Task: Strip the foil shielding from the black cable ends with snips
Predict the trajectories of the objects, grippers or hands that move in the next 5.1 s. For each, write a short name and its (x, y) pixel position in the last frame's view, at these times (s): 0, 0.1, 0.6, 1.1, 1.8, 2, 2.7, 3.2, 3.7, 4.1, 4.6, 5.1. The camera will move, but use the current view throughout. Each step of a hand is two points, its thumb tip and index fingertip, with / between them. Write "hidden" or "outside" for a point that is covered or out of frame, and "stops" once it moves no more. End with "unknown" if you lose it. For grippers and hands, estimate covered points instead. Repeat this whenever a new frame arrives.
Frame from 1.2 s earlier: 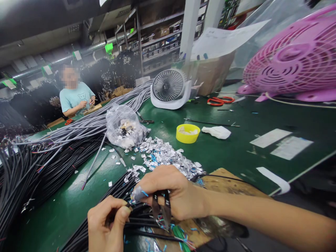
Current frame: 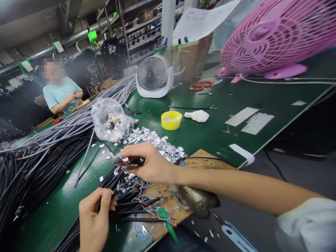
dark metal snips: (131, 162) (131, 159) (126, 156) (126, 164) (130, 173) (130, 179) (130, 181) (135, 188) (129, 177) (128, 181) (132, 179) (131, 179)
black cable: hidden hidden hidden hidden (88, 181) (100, 182) (107, 187) (105, 190) (106, 191) (106, 192) (107, 190) (118, 200)
left hand: (110, 189)/(116, 204) (113, 188)/(117, 197) (125, 183)/(125, 184) (118, 183)/(121, 179) (92, 180)/(102, 183) (98, 181)/(105, 180) (110, 187)/(113, 175) (107, 189)/(112, 190) (110, 190)/(114, 192) (108, 189)/(110, 201) (109, 189)/(115, 195) (120, 197)/(125, 207)
right hand: (121, 167)/(113, 166) (121, 164)/(113, 162) (122, 159)/(112, 164) (126, 165)/(112, 167) (123, 173)/(114, 179) (124, 178)/(117, 187) (122, 176)/(117, 179) (125, 183)/(119, 191) (118, 183)/(111, 171) (117, 182)/(115, 185) (118, 182)/(118, 186) (122, 191)/(115, 177)

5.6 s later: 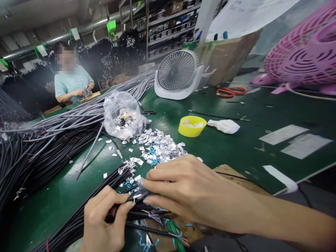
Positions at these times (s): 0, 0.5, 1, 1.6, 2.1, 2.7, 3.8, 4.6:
dark metal snips: hidden hidden hidden (138, 199) (128, 189) (126, 185) (137, 177) (134, 173)
black cable: (129, 200) (130, 200) (130, 201) (115, 196) (105, 188) (108, 184) (114, 183) (111, 185)
left hand: (126, 199)/(132, 207) (127, 199)/(132, 207) (127, 199)/(133, 207) (114, 192)/(120, 209) (105, 186)/(116, 195) (111, 182)/(111, 195) (114, 184)/(120, 189) (111, 186)/(115, 190)
right hand: (146, 194)/(154, 196) (147, 191)/(159, 197) (144, 188)/(154, 194) (138, 187)/(121, 194) (121, 183)/(113, 190) (119, 182)/(119, 185) (124, 178)/(123, 181) (122, 180)/(129, 193)

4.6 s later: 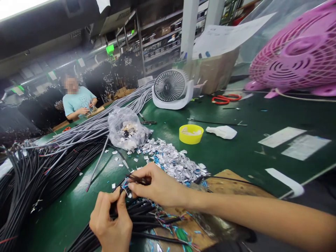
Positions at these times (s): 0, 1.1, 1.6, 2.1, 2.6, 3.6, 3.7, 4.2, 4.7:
dark metal snips: (140, 180) (142, 187) (142, 186) (144, 190) (141, 191) (141, 195) (148, 183) (141, 177) (142, 164)
black cable: (121, 192) (116, 196) (117, 196) (118, 196) (124, 200) (128, 198) (128, 198) (130, 199) (123, 198)
left hand: (120, 193)/(124, 196) (115, 194)/(120, 200) (119, 193)/(120, 197) (118, 193)/(127, 206) (129, 198)/(134, 204) (129, 197)/(129, 213) (129, 198)/(131, 213) (132, 199)/(129, 216) (127, 200)/(129, 214)
right hand: (130, 187)/(137, 199) (124, 189)/(128, 199) (126, 185)/(128, 195) (126, 190)/(127, 198) (127, 194)/(137, 198) (128, 187)/(137, 197) (133, 170)/(141, 183) (125, 186)/(142, 194) (129, 162)/(143, 175)

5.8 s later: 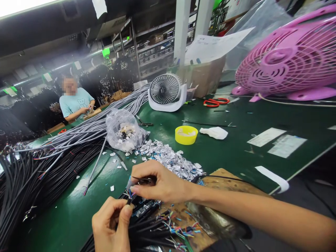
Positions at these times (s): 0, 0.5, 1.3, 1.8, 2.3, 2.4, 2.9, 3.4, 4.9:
dark metal snips: (145, 181) (145, 181) (143, 175) (140, 174) (145, 181) (146, 182) (148, 184) (148, 183) (147, 188)
black cable: (129, 202) (127, 199) (129, 184) (121, 190) (122, 191) (122, 191) (120, 191) (119, 192) (120, 198)
left hand: (129, 204)/(135, 214) (128, 201)/(127, 197) (126, 188)/(132, 180) (124, 194)/(124, 186) (123, 193)/(125, 188) (123, 194)/(125, 188) (123, 194)/(126, 194) (122, 191)/(126, 201) (120, 195)/(125, 207)
right hand: (132, 190)/(141, 194) (132, 189)/(137, 191) (134, 178)/(136, 182) (129, 177)/(123, 176) (130, 181)/(130, 191) (130, 181)/(130, 190) (130, 182)/(130, 188) (131, 182)/(131, 189) (130, 188)/(132, 197)

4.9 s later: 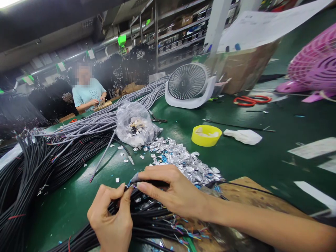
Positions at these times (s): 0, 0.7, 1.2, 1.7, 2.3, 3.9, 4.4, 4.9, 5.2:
dark metal snips: (155, 184) (157, 183) (158, 178) (154, 184) (150, 195) (142, 190) (152, 169) (162, 147) (155, 180)
black cable: (125, 190) (127, 188) (126, 191) (134, 190) (135, 193) hidden hidden (132, 186) (132, 187)
left hand: (125, 186)/(129, 198) (127, 188)/(134, 193) (127, 188)/(135, 206) (134, 190)/(143, 206) (137, 191)/(146, 210) unknown
right hand: (137, 182)/(137, 190) (137, 180)/(137, 186) (137, 178)/(141, 186) (138, 190)/(146, 197) (149, 190)/(145, 197) (138, 201)/(137, 191) unknown

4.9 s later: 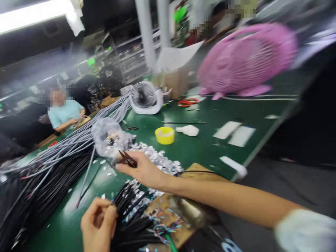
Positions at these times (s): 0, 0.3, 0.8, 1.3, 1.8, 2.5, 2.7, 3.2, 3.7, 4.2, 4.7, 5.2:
dark metal snips: (128, 159) (127, 191) (129, 188) (128, 186) (131, 202) (132, 192) (131, 190) stops
left hand: (111, 204)/(113, 214) (114, 204)/(117, 208) (116, 205)/(119, 215) (118, 207)/(120, 213) (114, 205)/(119, 212) (113, 207)/(116, 216) (113, 208)/(117, 217) (114, 208)/(119, 216) stops
right hand: (113, 166)/(113, 168) (116, 199)/(118, 202) (119, 197)/(122, 201) (118, 197)/(128, 198) (121, 199)/(120, 203) (123, 196)/(124, 204) (121, 198)/(121, 202) (120, 199)/(118, 201) (120, 197)/(121, 202) (120, 200)/(121, 203) (122, 206)/(121, 206) (122, 200)/(121, 201)

